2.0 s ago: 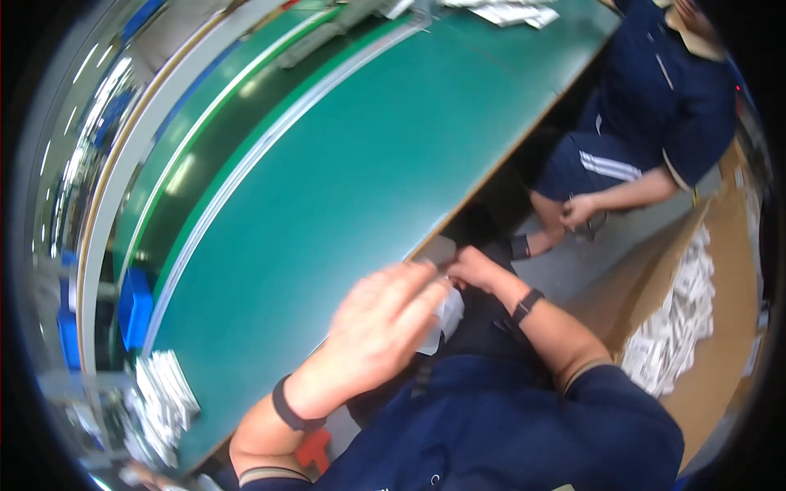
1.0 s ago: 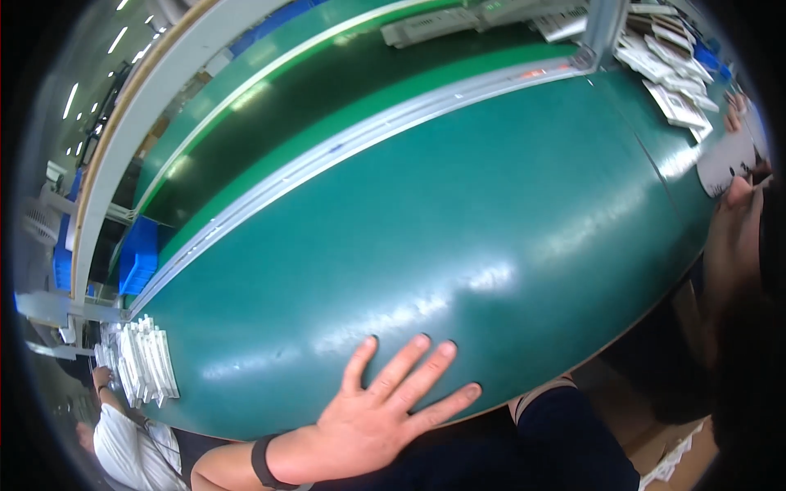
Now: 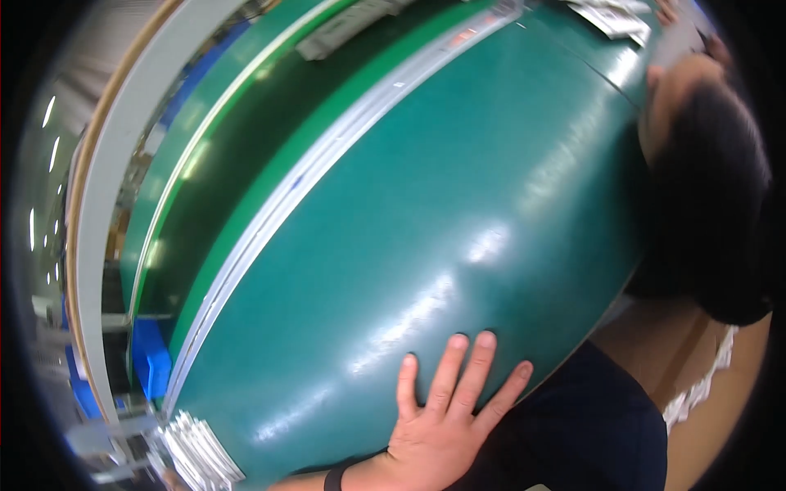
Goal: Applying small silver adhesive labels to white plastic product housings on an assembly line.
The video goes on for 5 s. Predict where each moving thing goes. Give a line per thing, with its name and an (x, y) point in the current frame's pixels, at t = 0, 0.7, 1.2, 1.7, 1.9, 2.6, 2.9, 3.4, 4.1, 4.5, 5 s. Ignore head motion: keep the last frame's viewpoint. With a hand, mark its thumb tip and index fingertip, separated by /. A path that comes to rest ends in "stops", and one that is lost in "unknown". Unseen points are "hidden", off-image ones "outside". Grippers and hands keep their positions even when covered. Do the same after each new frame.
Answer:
small cardboard scrap box: hidden hidden (558, 341) (558, 341) (558, 341) (550, 294) (548, 294) (557, 278) (586, 341) hidden hidden
white label backing paper: hidden hidden (500, 282) (535, 280) hidden hidden hidden hidden hidden hidden hidden
left hand: (492, 404)/(524, 366) (457, 417)/(498, 359) (459, 394)/(499, 338) (470, 394)/(513, 339) (472, 395)/(512, 340) (486, 384)/(524, 336) unknown
right hand: (392, 214)/(390, 211) (476, 231)/(476, 228) (518, 285)/(515, 282) (525, 235)/(526, 224) (518, 239)/(519, 217) (548, 306)/(544, 303) (556, 337)/(554, 334) (579, 329)/(575, 327) (565, 382)/(562, 372) outside outside

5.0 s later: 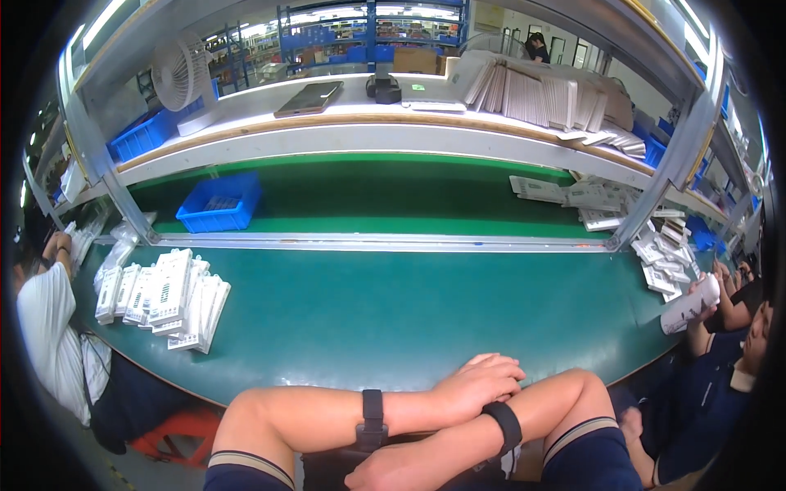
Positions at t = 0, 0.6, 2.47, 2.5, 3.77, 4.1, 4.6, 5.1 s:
sheet of silver labels: hidden hidden (529, 289) (529, 289) (542, 307) (509, 313) (422, 265) (427, 276)
left hand: (504, 399)/(517, 392) (476, 406)/(496, 400) (391, 257)/(405, 250) (393, 260)/(406, 252) (388, 268)/(397, 262) (386, 270)/(396, 265) (400, 294)/(410, 268) (402, 300)/(411, 254)
right hand: outside outside (404, 293)/(392, 266) (404, 295)/(392, 268) (530, 291)/(531, 264) (506, 288)/(509, 271) (448, 293)/(444, 266) (449, 291)/(455, 269)

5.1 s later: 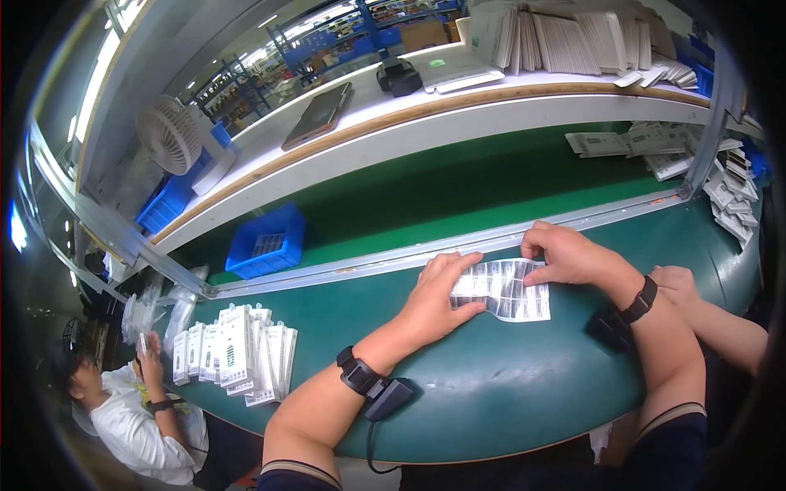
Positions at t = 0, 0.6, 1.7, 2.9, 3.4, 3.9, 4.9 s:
sheet of silver labels: (501, 290) (499, 275) (494, 261) stops
left hand: (479, 308)/(479, 256) (464, 281)/(464, 252) (456, 276)/(447, 237) (460, 278)/(451, 238) (460, 276)/(454, 240) (460, 277)/(458, 248) (460, 277)/(463, 258)
right hand: (528, 286)/(530, 260) (527, 255)/(535, 248) (529, 250)/(522, 243) stops

